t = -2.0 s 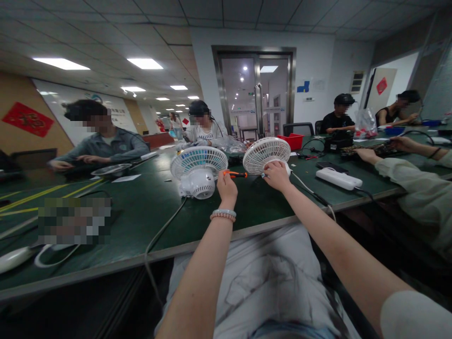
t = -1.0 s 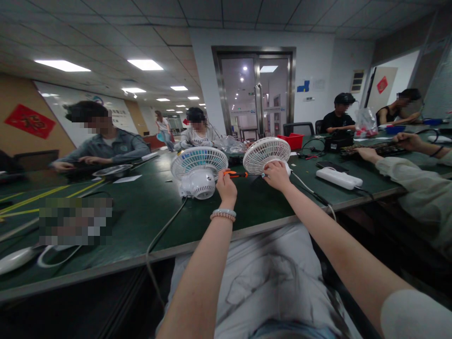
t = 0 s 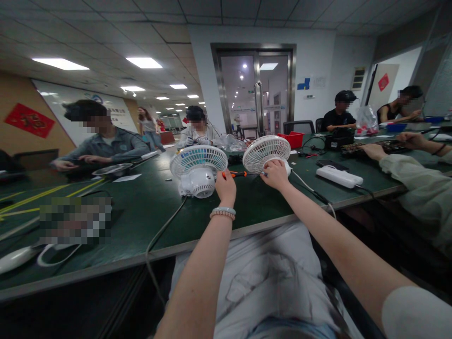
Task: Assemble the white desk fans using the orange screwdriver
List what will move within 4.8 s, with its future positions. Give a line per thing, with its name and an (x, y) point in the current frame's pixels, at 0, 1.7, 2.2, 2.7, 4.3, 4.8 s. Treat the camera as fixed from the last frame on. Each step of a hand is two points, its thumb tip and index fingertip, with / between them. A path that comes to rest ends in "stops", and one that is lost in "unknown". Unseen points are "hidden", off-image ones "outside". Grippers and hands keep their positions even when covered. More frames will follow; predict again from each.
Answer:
orange and black screwdriver: (236, 173) (237, 188) stops
left hand: (227, 170)/(229, 176) (271, 168)/(266, 169) (266, 172)/(267, 169) (268, 183)/(269, 176) (266, 188)/(269, 183) (264, 185)/(265, 180)

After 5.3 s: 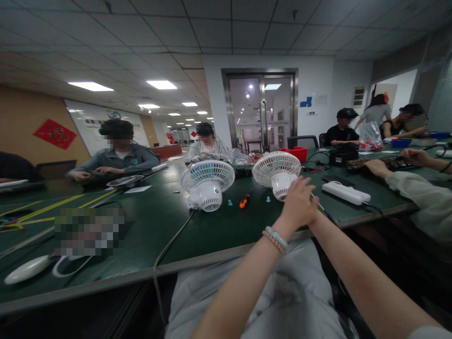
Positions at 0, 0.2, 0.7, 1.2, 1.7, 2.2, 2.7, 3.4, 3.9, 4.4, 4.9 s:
left hand: (317, 202)/(316, 192) (421, 300)/(398, 286) outside outside outside outside outside (410, 333)/(390, 316) (216, 185)/(207, 171) (213, 191)/(204, 178) (214, 193)/(212, 181)

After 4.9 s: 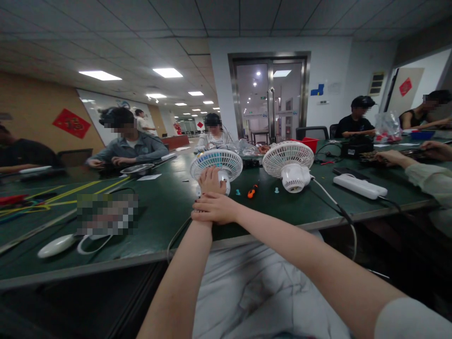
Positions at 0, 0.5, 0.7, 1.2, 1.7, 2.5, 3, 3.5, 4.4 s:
small teal plastic knob: (238, 192) hidden hidden hidden hidden (234, 185) (231, 185) stops
left hand: (222, 182)/(219, 170) (222, 185)/(214, 172) (227, 188)/(205, 173) (229, 189)/(202, 174) (226, 184)/(201, 174) (226, 184)/(202, 177) (226, 185)/(203, 178) (226, 184)/(203, 178) (231, 189)/(232, 178)
right hand: (207, 218)/(193, 218) (220, 213)/(204, 203) (232, 193)/(225, 186) (239, 197)/(235, 197) (242, 198)/(236, 197) (235, 187)/(231, 184) (232, 187)/(230, 183) (232, 185)/(229, 181) (231, 184)/(228, 180)

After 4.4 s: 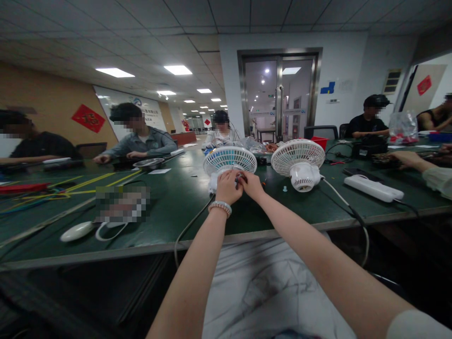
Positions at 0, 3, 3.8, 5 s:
right hand: (239, 178)/(237, 174) (264, 270)/(257, 276) (254, 193)/(249, 194) (254, 190)/(246, 189)

